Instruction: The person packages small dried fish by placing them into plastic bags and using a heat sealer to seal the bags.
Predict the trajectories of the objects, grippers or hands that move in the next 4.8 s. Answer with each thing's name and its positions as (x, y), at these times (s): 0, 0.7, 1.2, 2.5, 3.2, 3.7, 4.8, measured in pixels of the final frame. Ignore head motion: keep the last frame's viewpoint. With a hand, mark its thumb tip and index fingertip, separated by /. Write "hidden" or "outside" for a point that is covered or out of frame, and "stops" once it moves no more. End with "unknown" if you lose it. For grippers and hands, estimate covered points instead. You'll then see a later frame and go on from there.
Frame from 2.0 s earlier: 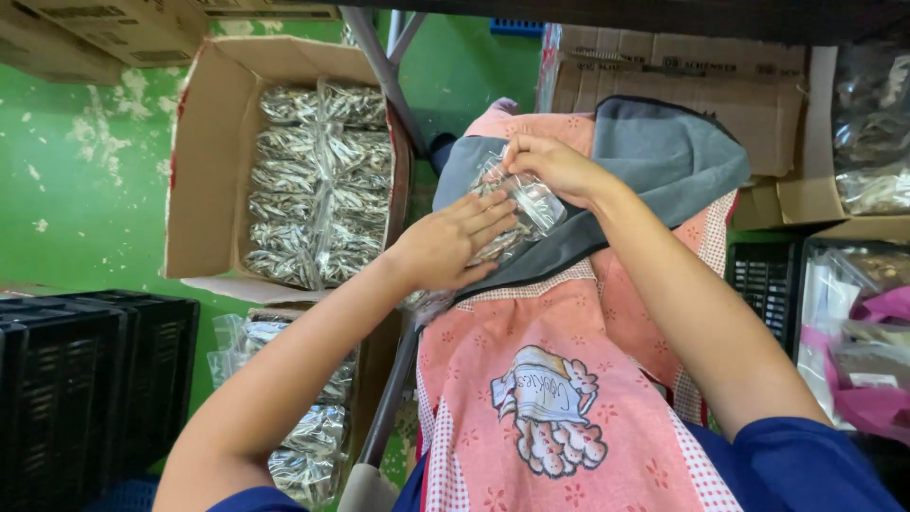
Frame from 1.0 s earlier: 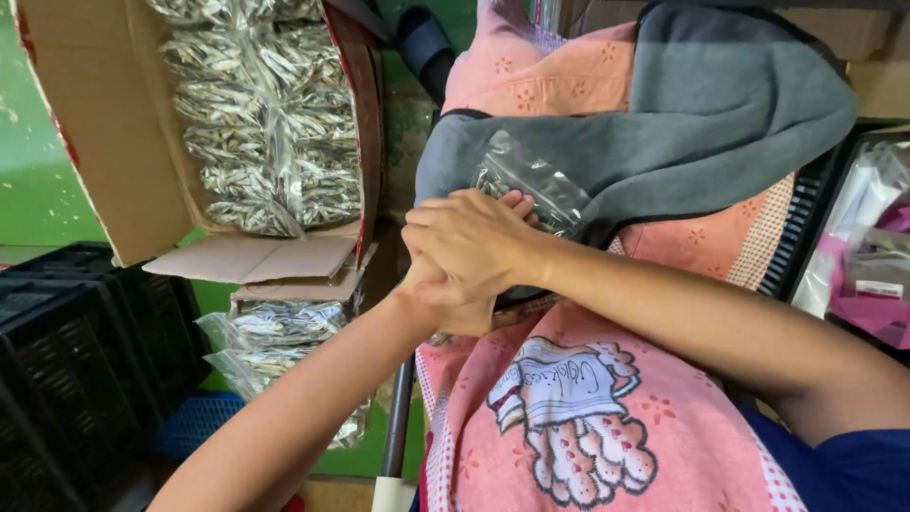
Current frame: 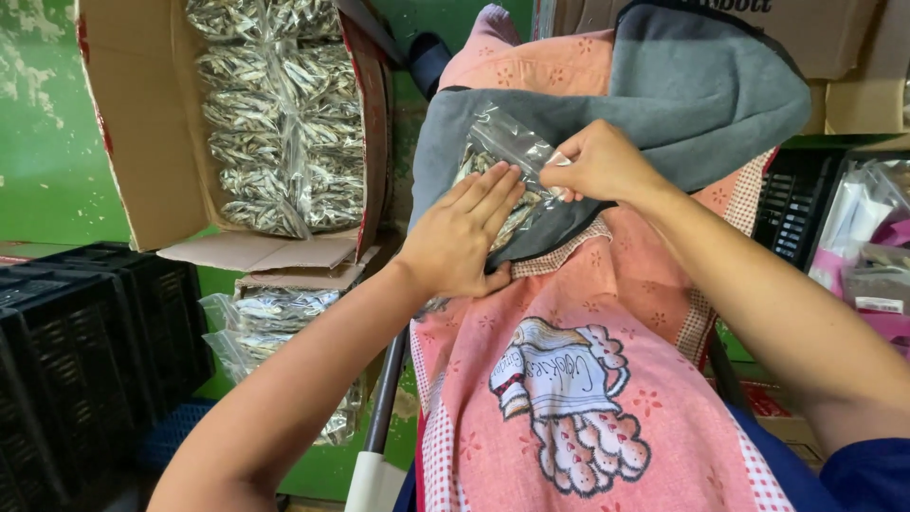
clear bag of dried fish: (495, 192) (496, 195) (492, 192) outside outside outside outside
left hand: (504, 268)/(521, 184) (513, 269)/(522, 182) (512, 265)/(519, 175) outside outside outside outside
right hand: (536, 183)/(548, 186) (523, 156)/(517, 159) (474, 131)/(479, 132) unknown

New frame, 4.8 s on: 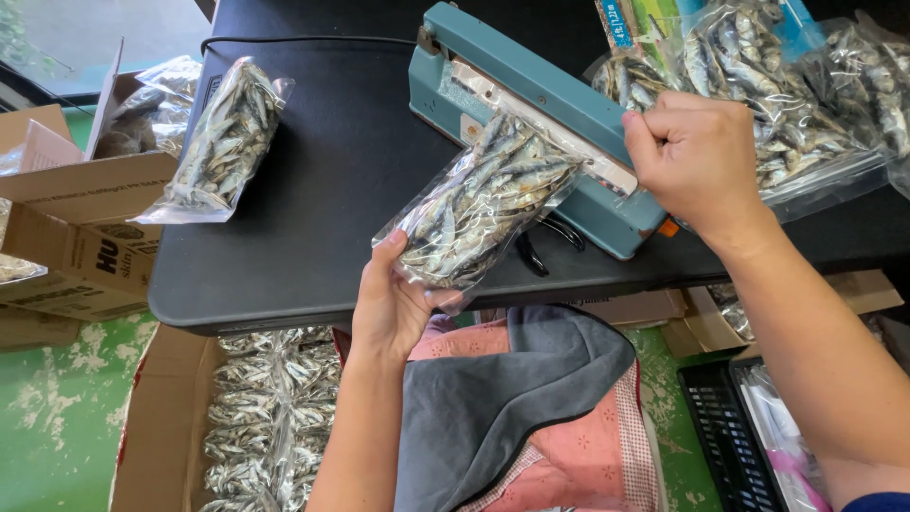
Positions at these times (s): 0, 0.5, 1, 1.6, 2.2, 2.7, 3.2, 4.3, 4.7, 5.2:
clear bag of dried fish: (483, 199) (484, 208) (684, 245) (848, 73) (848, 73) (848, 73) hidden hidden hidden hidden
clear bag of dried fish: (227, 139) (227, 139) (227, 139) (227, 139) (227, 139) (227, 139) (224, 145) (427, 495) (424, 486) (420, 485)
teal heat sealer lever: (540, 78) (557, 76) (556, 42) (556, 42) (556, 42) (556, 42) (556, 42) hidden hidden hidden
left hand: (405, 234)/(420, 230) (412, 255)/(431, 246) (566, 298)/(596, 268) (686, 340)/(699, 316) (631, 345)/(649, 328) (446, 272)/(447, 248) (204, 206)/(200, 206) (404, 427)/(403, 417) (398, 413)/(406, 415) (430, 477)/(418, 428)
right hand: (633, 113)/(667, 166) (652, 100)/(681, 135) (870, 290)/(876, 277) (760, 209)/(805, 148) (703, 115)/(691, 84) (487, 269)/(477, 271) (274, 271)/(252, 245) (410, 474)/(401, 456) (403, 461)/(430, 443) (425, 424)/(447, 431)

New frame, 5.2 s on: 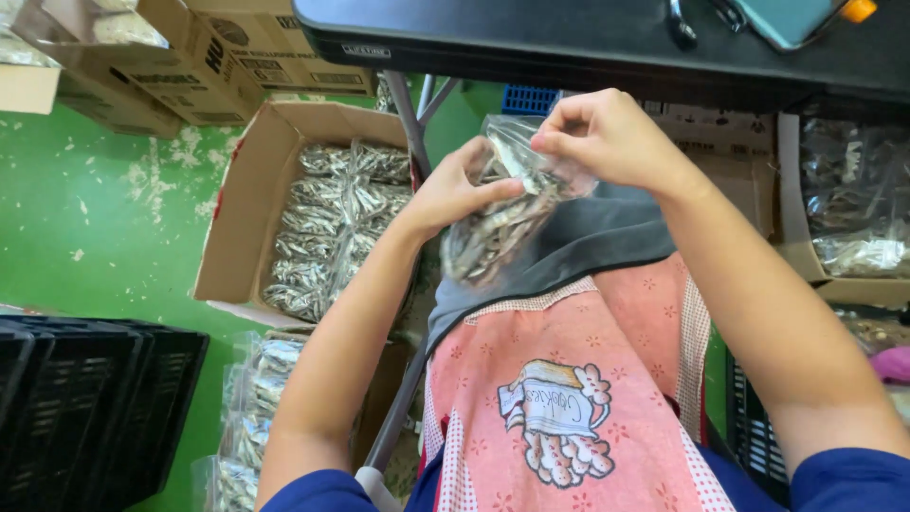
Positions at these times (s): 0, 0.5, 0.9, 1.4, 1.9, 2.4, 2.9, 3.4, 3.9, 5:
clear bag of dried fish: (505, 206) (501, 239) (504, 221) (498, 220) (504, 204) (501, 238) (500, 232) (504, 232) (504, 230) (506, 224)
left hand: (522, 188)/(515, 158) (506, 261)/(516, 224) (521, 280)/(517, 255) (605, 267)/(584, 246) (527, 261)/(503, 231) (522, 280)/(522, 218) (522, 278)/(522, 217) (524, 280)/(524, 218) (524, 279)/(524, 216) (520, 242)/(507, 192)
right hand: (530, 142)/(547, 155) (517, 211)/(524, 209) (427, 251)/(437, 238) (432, 252)/(452, 237) (444, 221)/(455, 224) (544, 249)/(544, 245) (530, 234)/(534, 233) (527, 223)/(529, 223) (518, 211)/(526, 215) (502, 193)/(505, 190)

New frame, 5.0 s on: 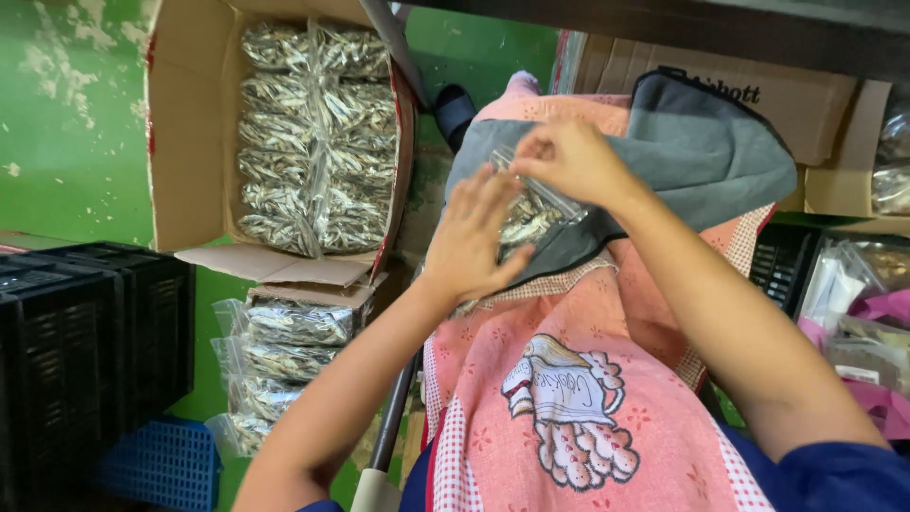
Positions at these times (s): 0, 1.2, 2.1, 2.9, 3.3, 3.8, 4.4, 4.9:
clear bag of dried fish: (515, 220) outside outside outside outside outside outside outside
left hand: (532, 247)/(519, 181) outside outside outside outside outside outside outside

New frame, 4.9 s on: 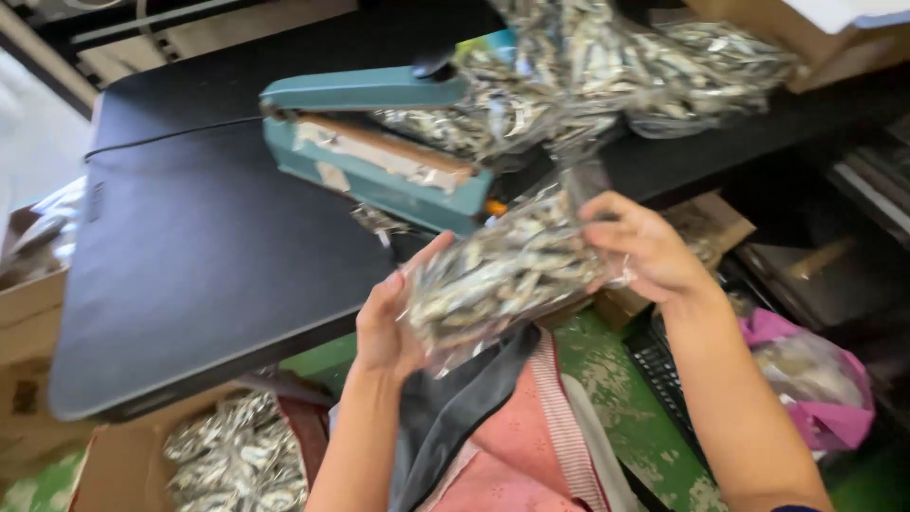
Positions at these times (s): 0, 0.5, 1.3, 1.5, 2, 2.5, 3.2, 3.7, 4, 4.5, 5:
clear bag of dried fish: (509, 267) (733, 24) hidden hidden hidden hidden hidden hidden hidden hidden hidden
left hand: (401, 276)/(445, 236) (623, 221)/(629, 199) (312, 371)/(355, 339) (275, 388)/(315, 354) (341, 383)/(344, 379) (325, 403)/(276, 397) (358, 460)/(369, 426) (388, 500)/(392, 454) (285, 429)/(288, 399) (264, 466)/(271, 414) outside
right hand: (592, 235)/(583, 215) (755, 86)/(743, 85) (285, 315)/(254, 337) (188, 340)/(214, 366) (199, 354)/(230, 360) (204, 352)/(230, 356) (206, 351)/(231, 353) (207, 351)/(232, 353) (211, 349)/(230, 354) (174, 434)/(158, 411) (232, 497)/(187, 497)

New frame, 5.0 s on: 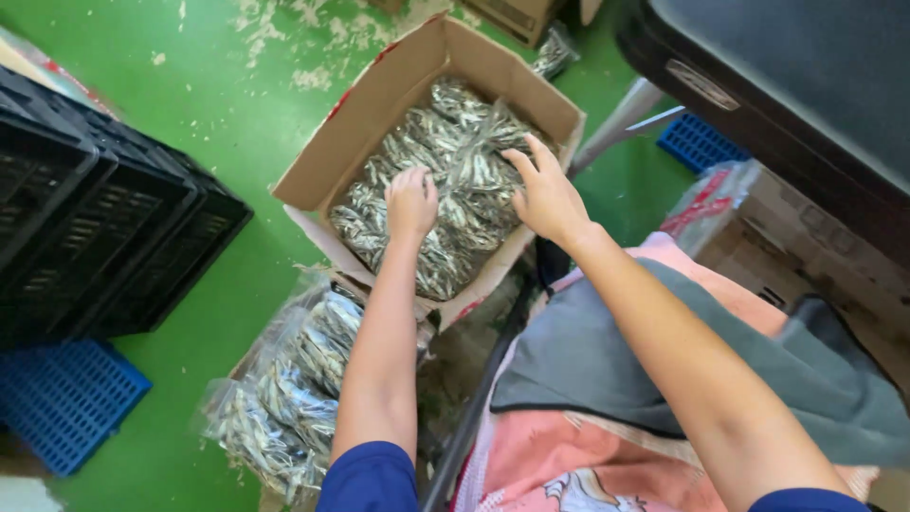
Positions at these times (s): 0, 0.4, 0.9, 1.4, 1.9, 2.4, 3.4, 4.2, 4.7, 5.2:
clear bag of dried fish: hidden hidden hidden (457, 213) (408, 77) outside outside hidden hidden hidden
clear bag of dried fish: hidden hidden hidden (484, 154) (452, 49) outside outside hidden hidden hidden
clear bag of dried fish: hidden hidden hidden hidden hidden hidden hidden (447, 251) (447, 251) (418, 174)
clear bag of dried fish: hidden hidden hidden hidden hidden hidden hidden (469, 181) (465, 181) (436, 142)
left hand: (429, 178)/(430, 170) (435, 170)/(434, 163) (454, 162)/(444, 156) (452, 176)/(451, 183) (391, 94)/(398, 103) outside (556, 158)/(592, 103) (421, 208)/(430, 228) (420, 218)/(425, 221) (402, 163)/(409, 164)
right hand: (520, 193)/(504, 152) (501, 188)/(498, 158) (469, 131)/(478, 120) (461, 133)/(471, 126) (492, 72)/(511, 77) outside (559, 122)/(549, 121) (449, 155)/(455, 182) (431, 164)/(432, 171) (446, 149)/(446, 117)

